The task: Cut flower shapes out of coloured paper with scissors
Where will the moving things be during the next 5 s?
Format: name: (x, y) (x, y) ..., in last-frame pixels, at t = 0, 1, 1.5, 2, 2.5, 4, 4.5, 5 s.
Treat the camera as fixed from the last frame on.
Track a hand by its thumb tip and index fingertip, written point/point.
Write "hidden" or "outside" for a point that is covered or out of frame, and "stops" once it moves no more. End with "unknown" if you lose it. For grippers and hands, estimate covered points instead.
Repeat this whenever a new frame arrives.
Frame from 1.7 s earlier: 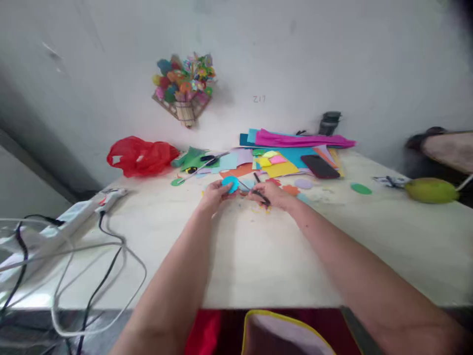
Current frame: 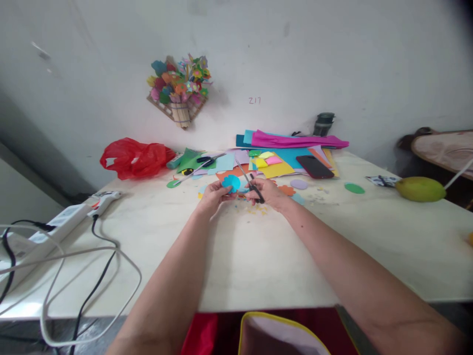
right hand: (245, 195)/(247, 189) (247, 203)/(249, 201) (245, 203)/(247, 201) (245, 203)/(247, 200) stops

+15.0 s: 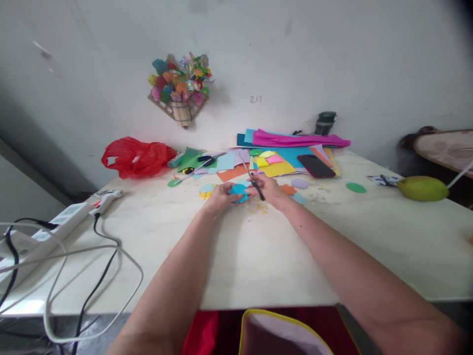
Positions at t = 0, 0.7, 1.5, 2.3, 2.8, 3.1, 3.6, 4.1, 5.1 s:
blue paper flower cutout: (239, 192) (242, 190) (229, 181) stops
black-handled scissors: (253, 181) (255, 181) (251, 189) stops
left hand: (245, 197)/(242, 191) (242, 194)/(238, 189) (231, 181)/(229, 182) (231, 182)/(229, 182) (232, 182)/(229, 182) (232, 181)/(230, 181) stops
right hand: (245, 192)/(248, 183) (247, 191)/(250, 182) (243, 198)/(250, 198) (242, 197)/(247, 199) (240, 196)/(247, 197) stops

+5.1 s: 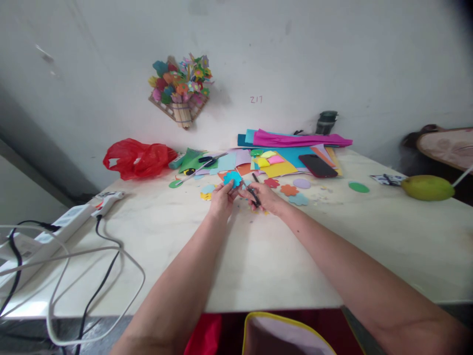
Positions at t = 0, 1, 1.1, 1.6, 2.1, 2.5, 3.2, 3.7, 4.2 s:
left hand: (235, 180)/(233, 180) (230, 179)/(228, 182) (230, 180)/(227, 182) (229, 179)/(226, 181) (228, 178)/(225, 182) (227, 177)/(224, 184) (229, 178)/(226, 183) (233, 180)/(232, 181) (236, 183)/(234, 183)

